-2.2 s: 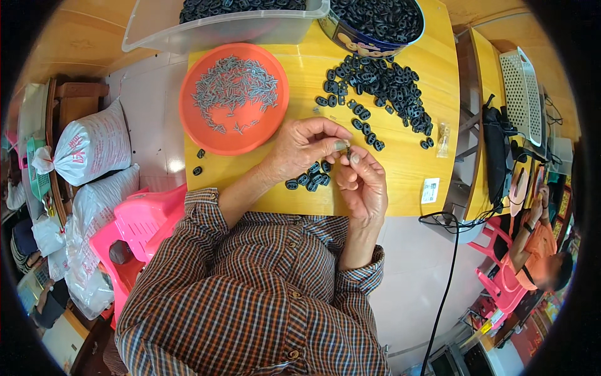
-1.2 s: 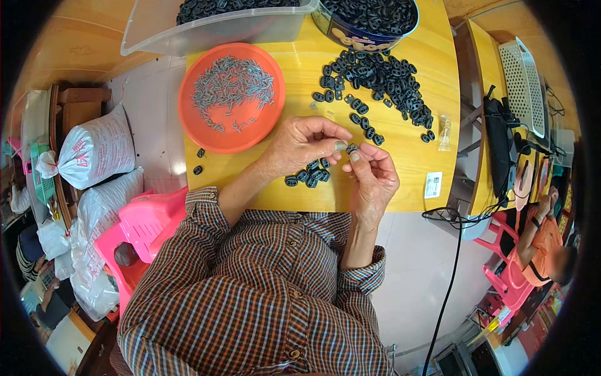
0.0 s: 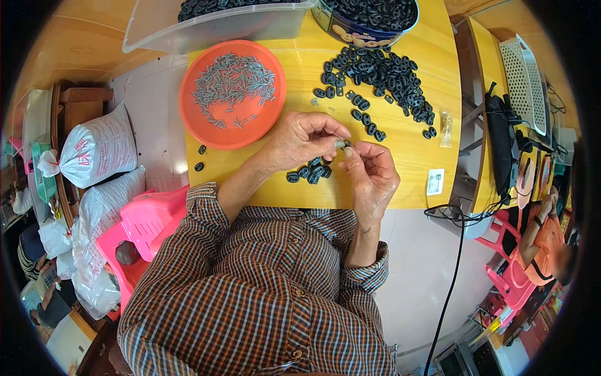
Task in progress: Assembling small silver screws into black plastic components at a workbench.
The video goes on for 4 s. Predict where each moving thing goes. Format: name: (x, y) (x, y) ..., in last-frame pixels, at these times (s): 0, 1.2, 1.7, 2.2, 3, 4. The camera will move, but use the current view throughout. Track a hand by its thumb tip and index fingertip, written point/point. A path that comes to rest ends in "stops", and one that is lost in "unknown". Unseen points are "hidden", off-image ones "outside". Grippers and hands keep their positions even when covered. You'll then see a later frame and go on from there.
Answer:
small black plastic insert: (347, 144) (351, 144) (353, 145) (351, 146) (349, 145) (363, 145)
left hand: (337, 143)/(344, 137) (342, 139)/(344, 142) (342, 141)/(346, 142) (272, 116)/(271, 112) (281, 117)/(273, 110) (346, 119)/(352, 110)
right hand: (350, 152)/(356, 147) (356, 148)/(351, 152) (358, 148)/(354, 153) (357, 148)/(354, 152) (355, 147)/(352, 151) (368, 149)/(364, 152)

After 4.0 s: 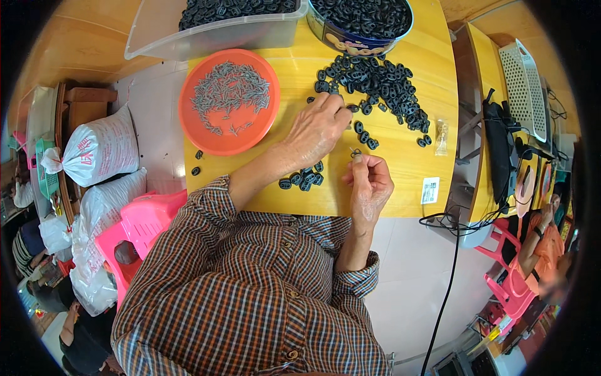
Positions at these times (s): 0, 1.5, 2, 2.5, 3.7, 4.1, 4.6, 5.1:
small black plastic insert: (356, 153) (357, 154) (354, 154) (353, 153) (343, 161) (342, 163) (346, 159) (344, 165)
black oval plastic shell: hidden (346, 141) (347, 144) (348, 148) (340, 157) (340, 159) (342, 155) (341, 161)
left hand: (339, 127)/(345, 119) (342, 149)/(353, 135) (343, 153)/(353, 138) (343, 157)/(353, 141) (331, 161)/(343, 152) (330, 163)/(342, 154) (334, 161)/(345, 150) (332, 165)/(346, 156)
right hand: (360, 157)/(356, 160) (361, 158)/(357, 160) (359, 157)/(354, 161) (357, 157)/(352, 161) (348, 163)/(345, 165) (346, 165)/(343, 167) (351, 161)/(345, 163) (346, 166)/(345, 167)

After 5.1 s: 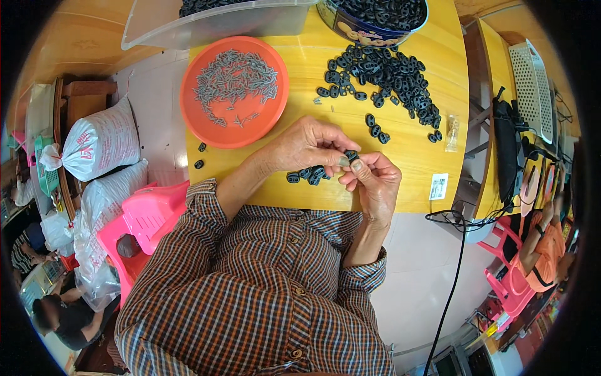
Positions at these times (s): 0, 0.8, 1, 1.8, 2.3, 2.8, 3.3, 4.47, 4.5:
black oval plastic shell: (351, 154) (341, 158) (331, 160) (326, 150) (326, 150) (326, 150) (326, 150) hidden hidden
left hand: (342, 159)/(356, 150) (334, 165)/(342, 150) (325, 167)/(331, 152) (276, 106)/(274, 102) (286, 113)/(276, 103) (287, 107)/(286, 103) (313, 120)/(313, 116) (331, 112)/(334, 107) (334, 113)/(337, 108)
right hand: (357, 160)/(355, 161) (350, 161)/(348, 161) (345, 161)/(348, 159) (347, 157)/(349, 156) (347, 156)/(349, 155) (346, 155)/(348, 154) (345, 154)/(347, 154) (375, 146)/(382, 144) (379, 144)/(385, 141)

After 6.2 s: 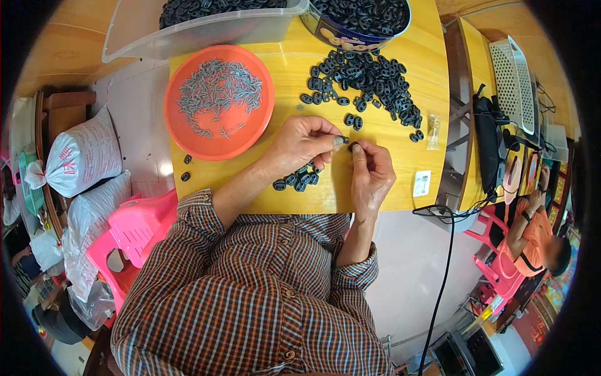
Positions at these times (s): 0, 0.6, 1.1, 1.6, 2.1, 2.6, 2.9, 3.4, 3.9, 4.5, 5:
right hand: (362, 147)/(365, 142) (353, 150)/(349, 147) (356, 150)/(351, 150) (358, 152)/(352, 151) (353, 153)/(348, 152) (350, 153)/(346, 151) (347, 153)/(344, 154) (349, 153)/(345, 155) (349, 153)/(345, 153) (346, 151)/(343, 151) (345, 149)/(341, 149)

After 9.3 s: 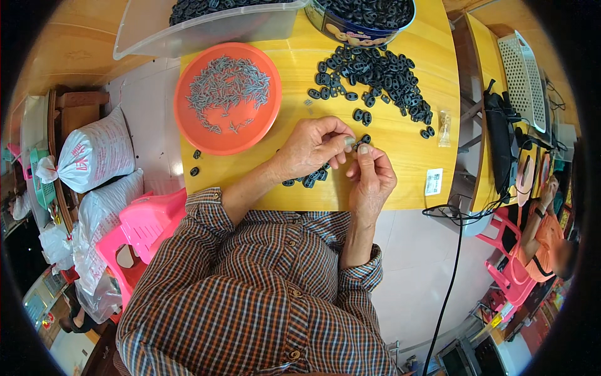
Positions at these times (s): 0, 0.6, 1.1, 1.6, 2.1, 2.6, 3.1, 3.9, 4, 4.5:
black oval plastic shell: (358, 115) (359, 115) (356, 120) (352, 125) (355, 129) (356, 133) (357, 136) (357, 139) stops
left hand: (349, 140)/(351, 140) (350, 125)/(353, 112) (348, 121)/(351, 111) (347, 129)/(356, 118) (348, 133)/(359, 121) (350, 136)/(360, 125) (350, 140)/(362, 126) (350, 144)/(363, 134) stops

